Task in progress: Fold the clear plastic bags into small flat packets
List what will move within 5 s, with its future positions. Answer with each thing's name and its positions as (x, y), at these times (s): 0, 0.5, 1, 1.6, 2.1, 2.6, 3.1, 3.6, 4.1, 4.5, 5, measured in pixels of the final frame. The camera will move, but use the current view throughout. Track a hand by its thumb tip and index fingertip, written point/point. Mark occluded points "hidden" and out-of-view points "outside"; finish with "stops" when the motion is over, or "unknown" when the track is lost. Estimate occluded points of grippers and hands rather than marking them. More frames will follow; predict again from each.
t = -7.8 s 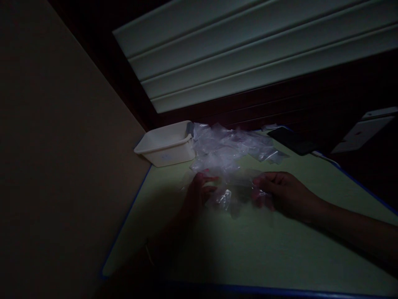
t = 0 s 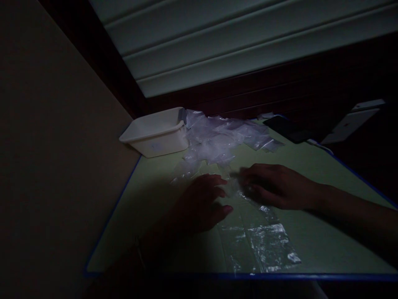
left hand: (228, 211)/(227, 198) (216, 193)/(221, 183) (212, 180)/(213, 171) (202, 177)/(201, 186) (231, 210)/(232, 199) (229, 209)/(232, 200) (229, 209)/(232, 200) (227, 205)/(228, 200) (230, 210)/(235, 192) (224, 198)/(224, 188) (213, 184)/(211, 175)
right hand: (254, 191)/(242, 184) (252, 195)/(237, 185) (251, 196)/(236, 188) (250, 196)/(236, 188) (247, 175)/(240, 169) (226, 154)/(225, 154) (226, 156)/(226, 159) (243, 192)/(239, 191) (248, 213)/(240, 201) (244, 206)/(235, 202) (245, 207)/(235, 203)

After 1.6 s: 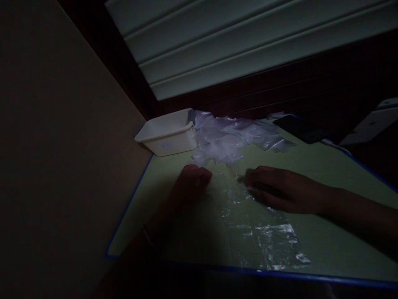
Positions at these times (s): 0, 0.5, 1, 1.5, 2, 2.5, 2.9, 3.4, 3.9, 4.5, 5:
left hand: (210, 175)/(209, 184) (239, 208)/(240, 197) (237, 207)/(240, 198) (237, 207)/(240, 199) (235, 203)/(235, 198) (238, 208)/(243, 190) (231, 196)/(232, 187) (220, 182)/(219, 173) (227, 186)/(226, 173) (226, 191)/(233, 172) (227, 195)/(234, 172)
right hand: (258, 195)/(244, 187) (255, 175)/(248, 169) (234, 153)/(233, 153) (234, 155)/(234, 158) (250, 190)/(247, 189) (256, 211)/(248, 199) (252, 204)/(243, 200) stops

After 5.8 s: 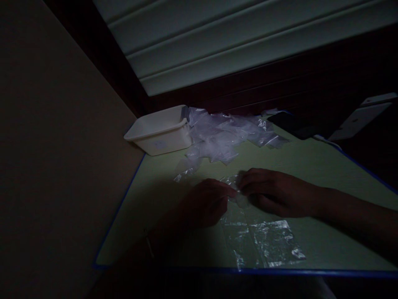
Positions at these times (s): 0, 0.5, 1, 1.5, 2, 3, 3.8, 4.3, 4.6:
left hand: (226, 200)/(238, 197) (227, 203)/(241, 199) (227, 204)/(240, 195) (194, 178)/(196, 179) (202, 186)/(211, 174) (220, 183)/(219, 178) (226, 186)/(224, 178) stops
right hand: (257, 199)/(244, 202) (267, 192)/(250, 184) (257, 210)/(239, 201) (255, 210)/(240, 204) (255, 210)/(240, 204) (254, 209)/(240, 203) (255, 210)/(239, 203) (240, 181)/(232, 167) (234, 182)/(230, 173)

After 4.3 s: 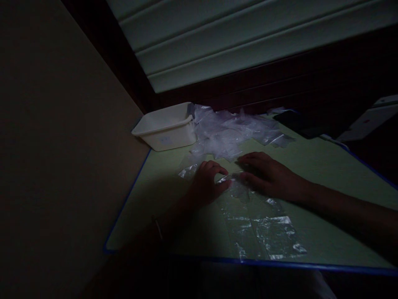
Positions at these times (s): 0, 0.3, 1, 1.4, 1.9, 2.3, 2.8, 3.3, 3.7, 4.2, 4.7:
clear plastic bag: (255, 218) (255, 219) (253, 217) (253, 214) (253, 215) (256, 218) (248, 197) (251, 196) (255, 206) (253, 208) (234, 159)
left hand: (230, 183)/(227, 175) (231, 184)/(227, 173) (231, 180)/(228, 179) (231, 180)/(229, 175) (232, 180)/(231, 173) (233, 182)/(231, 177) (222, 168)/(219, 167) (224, 171)/(222, 169) (229, 187)/(228, 188) (229, 190)/(224, 191) (212, 163)/(209, 169)
right hand: (243, 178)/(236, 165) (237, 179)/(233, 170) (238, 178)/(232, 169) (234, 171)/(232, 168) (235, 174)/(231, 168) (235, 180)/(229, 170) (240, 175)/(234, 168) (242, 179)/(243, 179) (246, 187)/(245, 189) (247, 191)/(243, 188) (254, 157)/(250, 162)

